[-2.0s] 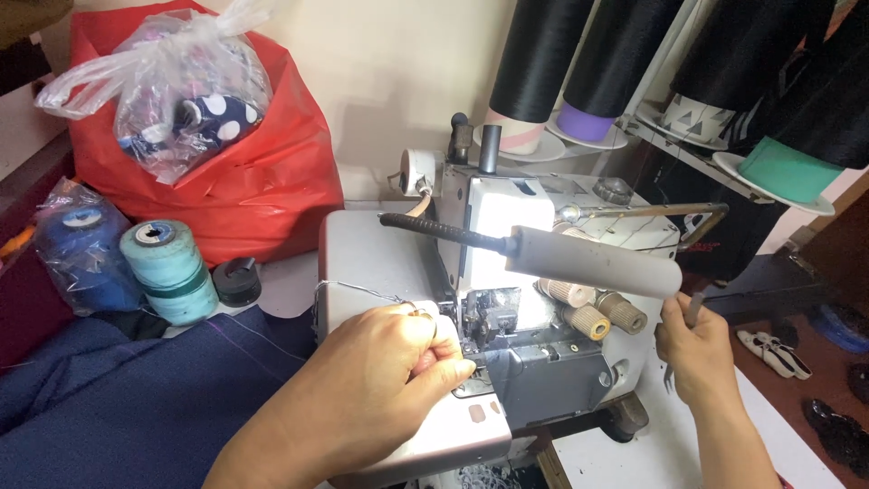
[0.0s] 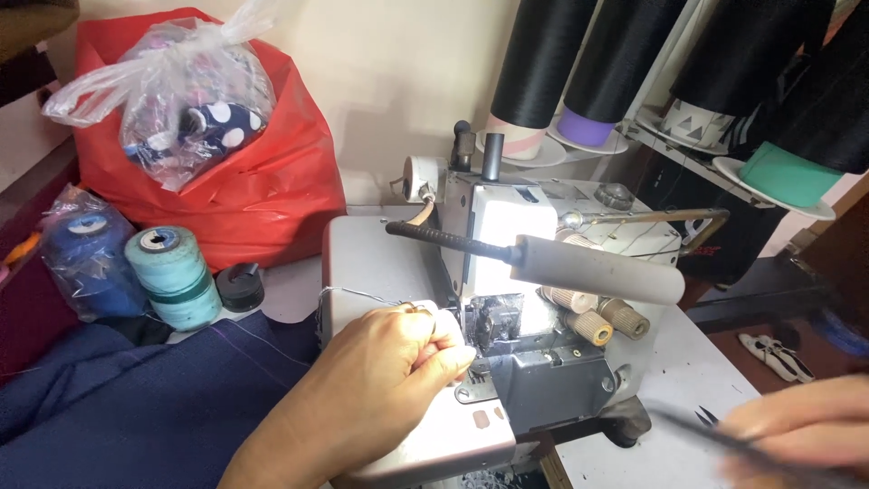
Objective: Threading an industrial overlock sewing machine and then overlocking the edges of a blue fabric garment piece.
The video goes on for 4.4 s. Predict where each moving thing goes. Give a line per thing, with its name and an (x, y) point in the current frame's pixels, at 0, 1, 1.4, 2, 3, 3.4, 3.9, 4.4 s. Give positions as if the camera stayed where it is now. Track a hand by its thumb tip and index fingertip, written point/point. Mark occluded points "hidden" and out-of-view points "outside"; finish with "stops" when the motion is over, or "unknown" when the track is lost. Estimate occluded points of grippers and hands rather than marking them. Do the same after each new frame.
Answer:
metal tweezers: (747, 448) (584, 423) (583, 425) (582, 425) (559, 414) (549, 410) (535, 412) (535, 407)
left hand: (459, 357)/(418, 380) (461, 349)/(441, 379) (459, 346)/(440, 380) (458, 345)/(432, 371) (417, 292)/(415, 322) (431, 296)/(423, 327) stops
right hand: (763, 468)/(752, 442) (581, 428)/(563, 405) (578, 427)/(560, 412) (578, 424)/(560, 418) (568, 479)/(566, 419) (559, 464)/(554, 417) (515, 481)/(528, 416) (519, 472)/(533, 415)

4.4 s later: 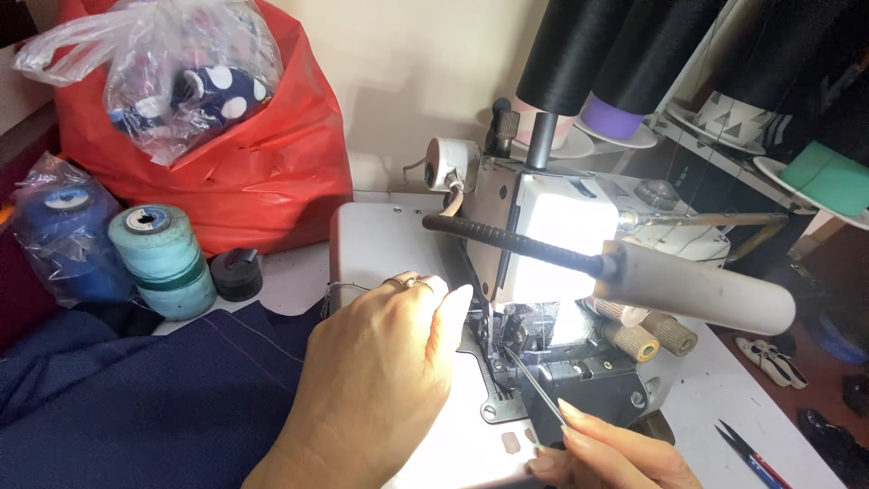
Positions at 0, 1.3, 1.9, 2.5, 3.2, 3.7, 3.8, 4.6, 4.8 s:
right hand: outside/(564, 433) (548, 473)/(574, 430) (558, 432)/(581, 432) (556, 432)/(578, 431) (551, 445)/(577, 432) (557, 432)/(579, 431) (556, 431)/(580, 429) (549, 446)/(581, 424) (549, 454)/(553, 418)

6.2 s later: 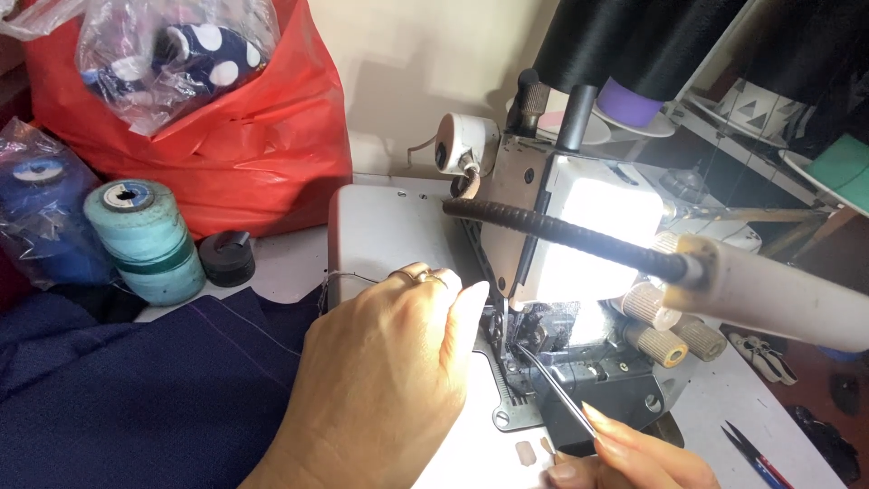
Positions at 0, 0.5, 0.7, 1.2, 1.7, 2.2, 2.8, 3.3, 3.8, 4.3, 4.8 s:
metal tweezers: (587, 422) (586, 422) (584, 422) (582, 427) (583, 426) (673, 434) (657, 412) (647, 406) (638, 395) (653, 437) (596, 424)
right hand: (567, 443)/(600, 439) (557, 451)/(598, 436) (564, 457)/(597, 439) (570, 443)/(593, 443) (566, 484)/(593, 440) (685, 467)/outside (666, 404)/(641, 391) (653, 398)/(629, 383) (637, 385)/(616, 367) outside/(671, 459) (603, 463)/(580, 426)

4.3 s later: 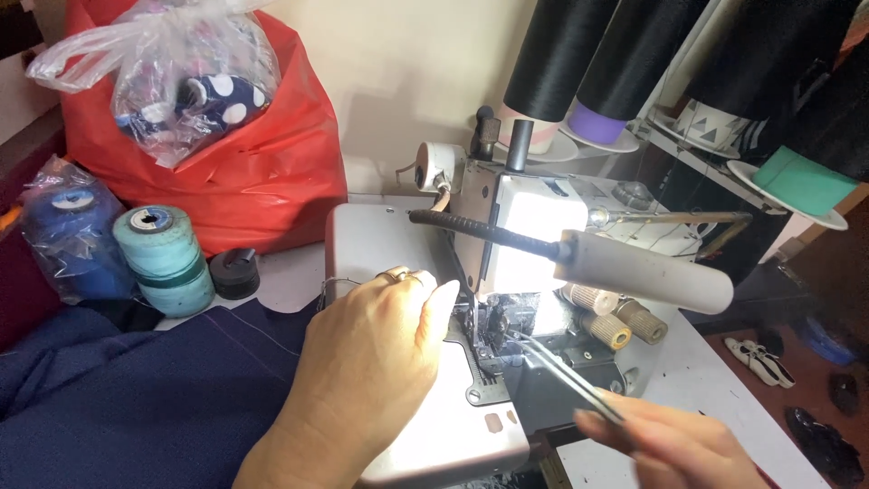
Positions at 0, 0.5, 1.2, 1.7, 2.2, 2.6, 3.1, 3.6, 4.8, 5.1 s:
metal tweezers: (597, 402) (543, 387) (631, 408) (616, 423) (616, 432) (645, 438) (608, 418) (583, 411) (735, 422) (709, 426)
dark thread chain: (342, 280) (342, 280) (342, 280) (342, 280) (342, 280) (342, 280) (342, 280) (342, 280) (429, 347) (420, 335)
left hand: (442, 293)/(428, 325) (439, 293)/(430, 322) (459, 329)/(439, 341) (491, 388)/(465, 407) (516, 408)/(502, 415) (492, 385)/(467, 400) (418, 315)/(409, 325) (424, 314)/(412, 325) (401, 343)/(393, 349) (429, 351)/(419, 322)
right hand: (624, 464)/(608, 416) (551, 419)/(529, 388) (659, 415)/(623, 397) (635, 424)/(601, 399) (641, 443)/(602, 422) (634, 410)/(596, 408) (618, 429)/(588, 401) (570, 405)/(544, 382) (723, 420)/(712, 413) (696, 432)/(681, 422)

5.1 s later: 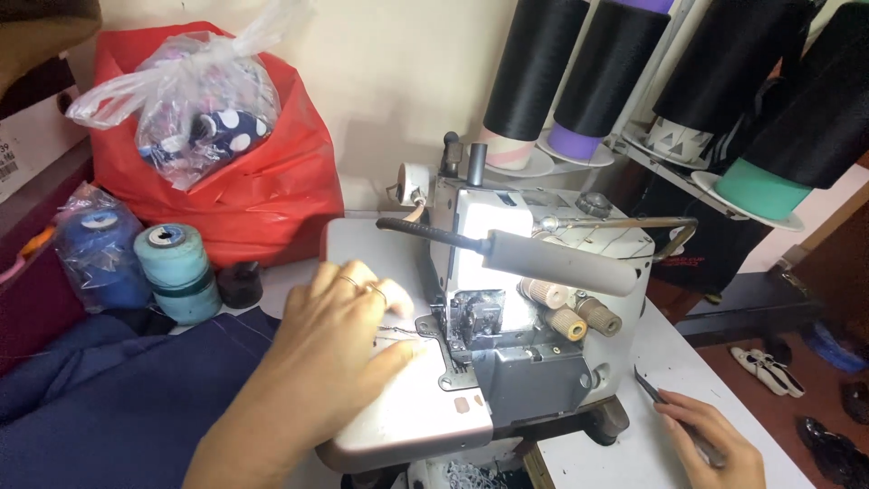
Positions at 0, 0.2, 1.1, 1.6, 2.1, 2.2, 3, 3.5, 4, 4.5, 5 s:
metal tweezers: (679, 416) (673, 412) (668, 408) (663, 396) stops
dark thread chain: (401, 330) (420, 330) (424, 311) (424, 309) (420, 312) (418, 311) (420, 316) (414, 312) (404, 308) (391, 303) (388, 302)
left hand: (406, 342)/(398, 318) (400, 332)/(389, 338) (377, 316)/(378, 321) (381, 313)/(383, 312) (375, 303)/(371, 313) (373, 300)/(367, 311) (382, 311)/(377, 315) (376, 302)/(370, 315) (360, 293)/(353, 298) (350, 285)/(331, 300) (341, 284)/(326, 297)

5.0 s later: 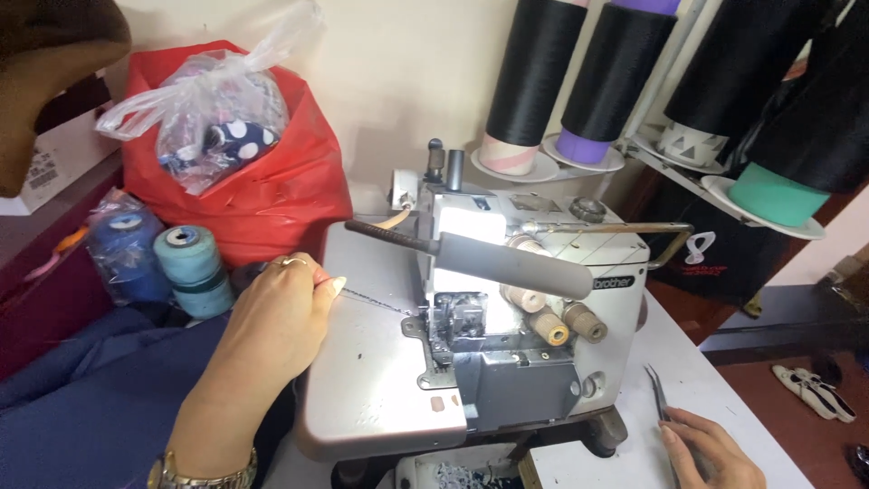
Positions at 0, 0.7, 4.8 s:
navy blue fabric piece: (102, 401) (102, 401) outside
dark thread chain: (375, 302) (365, 300) (330, 314)
left hand: (332, 283)/(318, 296) (322, 277)/(308, 296) outside

